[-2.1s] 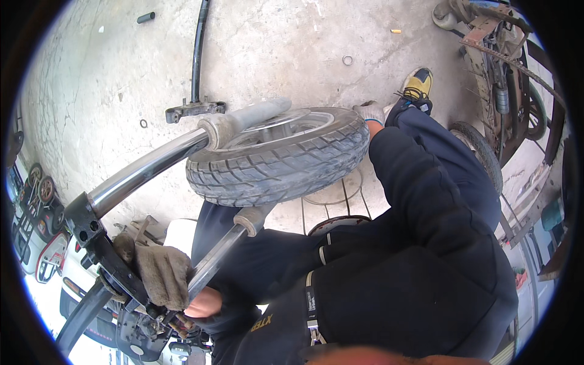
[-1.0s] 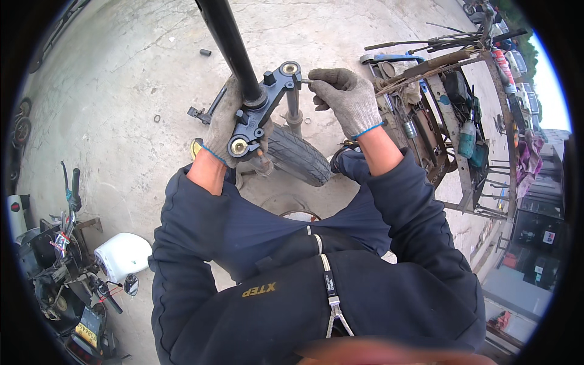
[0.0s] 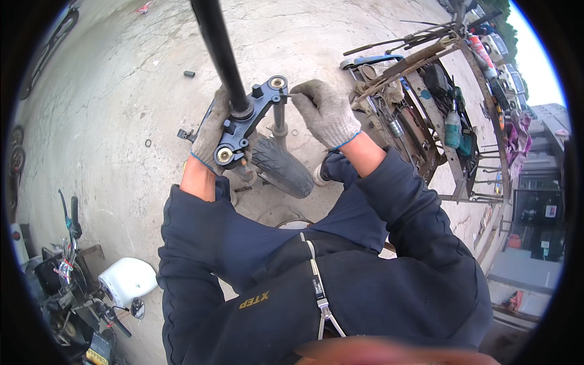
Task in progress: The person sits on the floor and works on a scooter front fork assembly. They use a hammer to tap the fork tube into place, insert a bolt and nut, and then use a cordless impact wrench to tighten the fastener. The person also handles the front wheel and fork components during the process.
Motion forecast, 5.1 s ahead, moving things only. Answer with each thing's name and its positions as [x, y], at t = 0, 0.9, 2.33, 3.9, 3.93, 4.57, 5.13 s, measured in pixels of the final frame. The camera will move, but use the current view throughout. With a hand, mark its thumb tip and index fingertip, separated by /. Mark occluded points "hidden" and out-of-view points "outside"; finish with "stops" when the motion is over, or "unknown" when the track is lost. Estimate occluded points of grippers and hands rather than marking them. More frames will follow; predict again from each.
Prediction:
scooter front fork assembly with wheel: [251, 119] [246, 120] [260, 116] [234, 116] [233, 115] [231, 113] [235, 111]
teal cordless impact wrench: [453, 130] [453, 130] [453, 130] [445, 131] [445, 131] [437, 145] [380, 128]
steel pinch bolt: [289, 95] [287, 99] [301, 94] hidden hidden hidden [274, 89]
steel pinch bolt: [246, 170] hidden [262, 163] hidden hidden hidden [222, 159]
left hand: [215, 89]/[253, 110] [212, 92]/[246, 110] [235, 83]/[262, 105] [197, 95]/[230, 111] [195, 95]/[230, 111] [197, 95]/[229, 101] [201, 91]/[234, 97]
right hand: [296, 97]/[297, 94] [293, 97]/[292, 112] [304, 89]/[304, 97] [450, 147]/[464, 129] [447, 146]/[460, 126] [439, 150]/[451, 130] [370, 150]/[364, 131]

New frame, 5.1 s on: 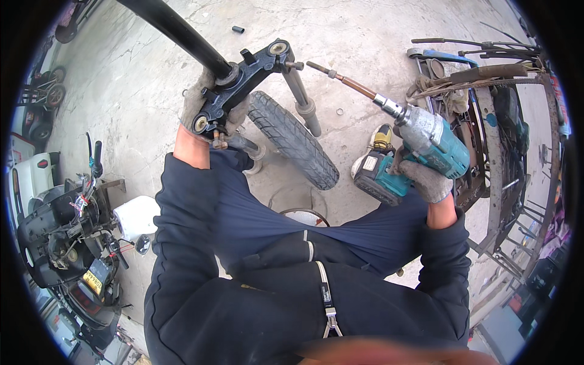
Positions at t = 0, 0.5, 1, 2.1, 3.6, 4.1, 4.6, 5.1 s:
scooter front fork assembly with wheel: [242, 87] [241, 89] [241, 91] [251, 89] [258, 89] stops
teal cordless impact wrench: [424, 141] [417, 130] [420, 140] [424, 121] [420, 126] stops
steel pinch bolt: [295, 66] [292, 77] [301, 78] [309, 77] [319, 83] [312, 83] stops
steel pinch bolt: [218, 140] [215, 147] [219, 151] [228, 150] stops
left hand: [203, 63]/[243, 70] [198, 71]/[237, 79] [204, 68]/[242, 75] [221, 61]/[262, 69] [230, 57]/[270, 66] [231, 57]/[269, 74] stops
right hand: [402, 166]/[403, 140] [395, 161]/[392, 129] [399, 159]/[392, 135] [403, 155]/[403, 117] [399, 143]/[398, 119] stops

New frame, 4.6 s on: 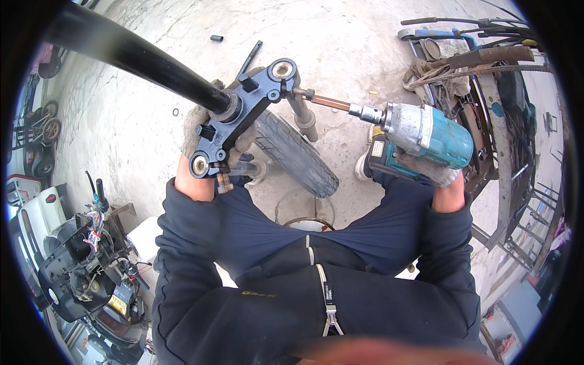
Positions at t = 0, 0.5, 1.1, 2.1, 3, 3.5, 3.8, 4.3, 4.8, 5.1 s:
teal cordless impact wrench: [422, 134] [423, 135] [440, 140] [425, 135] [432, 132] [430, 134] [430, 136] stops
steel pinch bolt: [302, 92] [302, 92] [287, 84] [292, 86] [303, 88] stops
left hand: [209, 82]/[252, 90] [211, 82]/[253, 94] [198, 84]/[236, 87] [202, 84]/[240, 92] [209, 84]/[248, 94] [211, 82]/[252, 92] [215, 81]/[257, 92] [216, 81]/[251, 97] stops
right hand: [400, 151]/[399, 129] [399, 145]/[396, 125] [417, 152]/[421, 127] [398, 144]/[396, 125] [404, 140]/[403, 123] [401, 142]/[403, 124] [402, 145]/[403, 120] [400, 146]/[399, 120] [400, 152]/[402, 122] [395, 152]/[397, 121]

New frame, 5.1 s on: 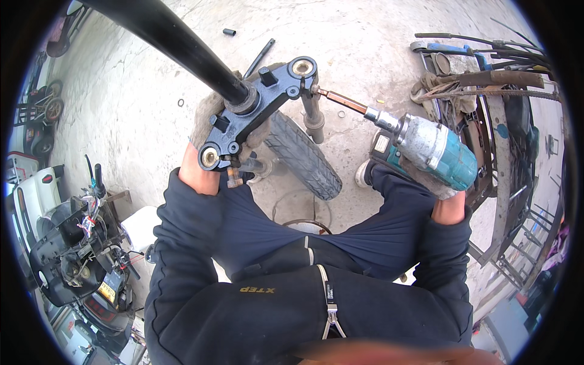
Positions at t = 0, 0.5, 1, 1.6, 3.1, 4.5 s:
scooter front fork assembly with wheel: [258, 108] [257, 108] [256, 109] [250, 106] [249, 108] [241, 106]
teal cordless impact wrench: [433, 151] [429, 155] [425, 159] [434, 161] [427, 140] [417, 134]
steel pinch bolt: [315, 89] [312, 91] [309, 93] [305, 89] [305, 88] [290, 86]
steel pinch bolt: [234, 177] [231, 177] [228, 178] [224, 176] [228, 179] [217, 175]
left hand: [228, 75]/[266, 93] [227, 75]/[272, 83] [226, 76]/[273, 82] [219, 80]/[248, 93] [220, 79]/[253, 96] [207, 76]/[253, 95]
right hand: [401, 163]/[406, 133] [400, 167]/[408, 136] [399, 166]/[404, 142] [405, 167]/[409, 143] [400, 158]/[394, 140] [394, 163]/[389, 132]

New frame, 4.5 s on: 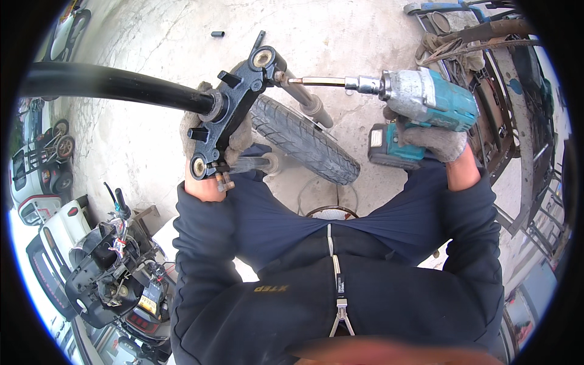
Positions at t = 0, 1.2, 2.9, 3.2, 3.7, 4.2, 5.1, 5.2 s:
scooter front fork assembly with wheel: [234, 109] [230, 110] [229, 116] [235, 101] [233, 97] [239, 84] [237, 91] [238, 92]
teal cordless impact wrench: [424, 102] [428, 117] [430, 133] [422, 109] [453, 126] [406, 191] [402, 214] [397, 219]
steel pinch bolt: [280, 78] [274, 81] [277, 84] [284, 65] [280, 55] [247, 29] hidden hidden
steel pinch bolt: [224, 182] [220, 184] [221, 189] [230, 175] [231, 162] [266, 101] [283, 113] [286, 113]
left hand: [194, 88]/[242, 95] [192, 90]/[240, 87] [190, 94]/[240, 98] [200, 82]/[246, 90] [197, 79]/[239, 84] [199, 63]/[234, 59] [201, 70]/[235, 72] [205, 70]/[239, 74]
right hand: [406, 138]/[394, 105] [413, 138]/[412, 103] [416, 159]/[408, 118] [400, 141]/[390, 107] [445, 131]/[444, 102] [385, 196]/[382, 173] [374, 212]/[381, 185] [376, 214]/[382, 189]

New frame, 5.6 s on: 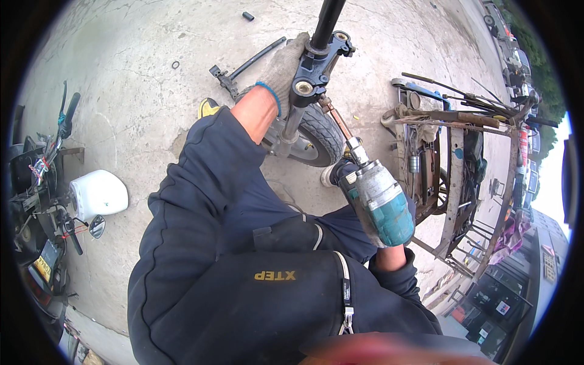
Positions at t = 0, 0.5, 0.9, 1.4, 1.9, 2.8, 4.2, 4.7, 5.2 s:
left hand: [305, 33]/[325, 51] [304, 35]/[323, 54] [304, 34]/[324, 52] [306, 33]/[326, 50] [311, 35]/[334, 58] [299, 30]/[323, 51] [300, 30]/[324, 51] [304, 32]/[328, 55] [307, 31]/[330, 55]
right hand: [359, 200]/[366, 179] [366, 196]/[369, 177] [364, 196]/[368, 177] [354, 196]/[366, 177] [359, 199]/[368, 179] [364, 198]/[358, 182] [351, 198]/[360, 174] [351, 196]/[360, 175] [347, 200]/[350, 180]

